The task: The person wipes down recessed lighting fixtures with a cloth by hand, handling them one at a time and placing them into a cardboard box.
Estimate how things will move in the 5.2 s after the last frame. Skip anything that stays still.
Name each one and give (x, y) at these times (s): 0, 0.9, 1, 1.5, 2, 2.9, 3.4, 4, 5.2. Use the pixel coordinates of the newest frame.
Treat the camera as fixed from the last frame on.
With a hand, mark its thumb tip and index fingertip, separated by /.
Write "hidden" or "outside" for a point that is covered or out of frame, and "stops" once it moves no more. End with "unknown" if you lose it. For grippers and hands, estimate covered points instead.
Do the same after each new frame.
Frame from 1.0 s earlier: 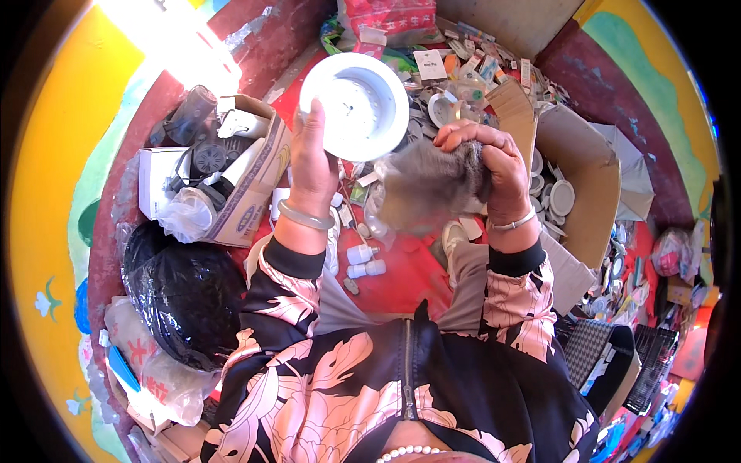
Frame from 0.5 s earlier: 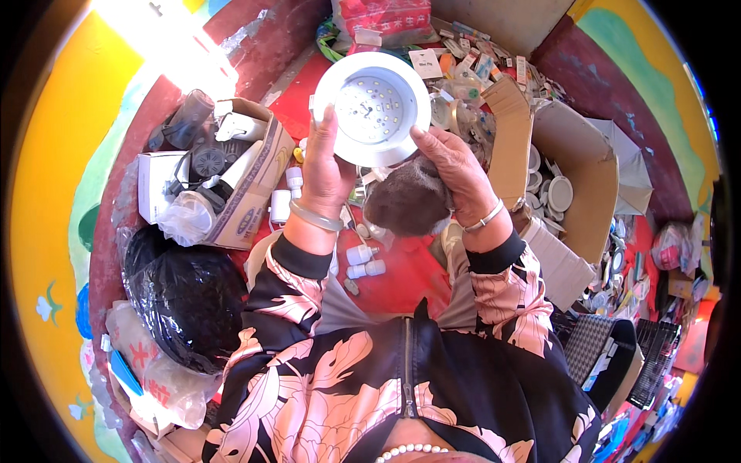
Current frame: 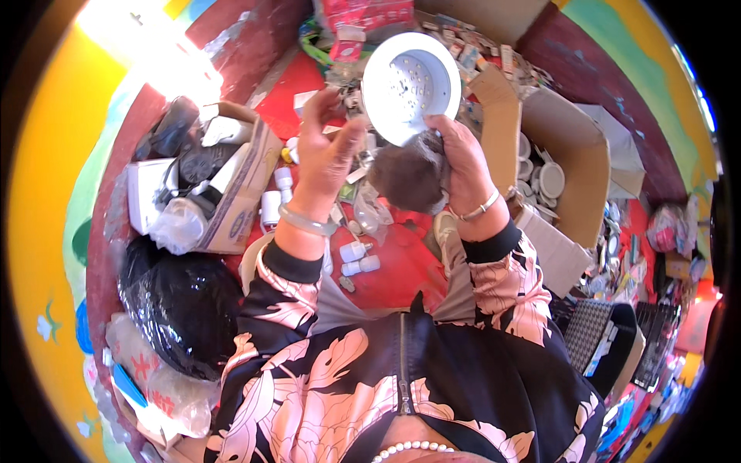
white recessed light fixture: (411, 88) (646, 110) (649, 121) (551, 144) (519, 177) (516, 180) (519, 178) stops
gray-brown cloth: (409, 174) (408, 165) (420, 165) (423, 163) (420, 168) (433, 165) (430, 167) (413, 180) (403, 223)
left hand: (360, 119)/(340, 95) (404, 161)/(407, 141) (418, 162)/(420, 144) (424, 162)/(420, 145) (422, 170)/(418, 156) (435, 169)/(433, 159) (432, 172)/(431, 162) (412, 178)/(419, 171) (341, 147)/(340, 151)
right hand: (429, 118)/(416, 118) (647, 97)/(643, 89) (660, 119)/(655, 109) (553, 158)/(551, 160) (525, 186)/(523, 188) (507, 190)/(509, 188) (514, 195)/(519, 191) (403, 231)/(392, 168) (416, 221)/(400, 199)

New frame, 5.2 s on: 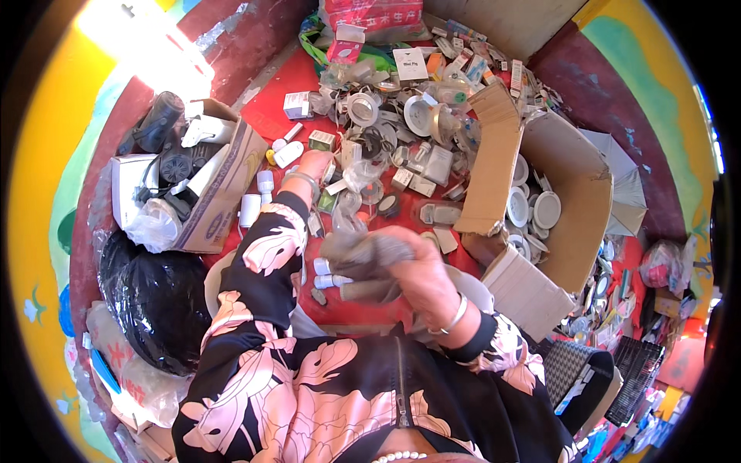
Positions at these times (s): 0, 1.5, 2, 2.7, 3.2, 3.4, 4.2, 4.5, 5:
gray-brown cloth: (365, 264) (430, 255) (397, 260) (420, 241) (425, 243) (404, 229) (416, 240) (450, 245) (370, 421)
silver finned LED downlight: (362, 110) (354, 129) (381, 194) (411, 189) (398, 164) (388, 155) (390, 180) (355, 158) (291, 126)
left hand: (332, 155)/(330, 158) (302, 119)/(359, 106) (343, 244)/(378, 131) (395, 188)/(400, 146) (379, 150)/(373, 118) (370, 138)/(364, 115) (389, 228)/(384, 111) (381, 212)/(327, 90) (333, 183)/(290, 104)
right hand: (379, 263)/(366, 237) (485, 209)/(449, 242) (406, 203)/(402, 162) (458, 159)/(421, 153) (461, 167)/(415, 171) (449, 158)/(418, 148) (432, 176)/(416, 169) (466, 194)/(466, 168) outside

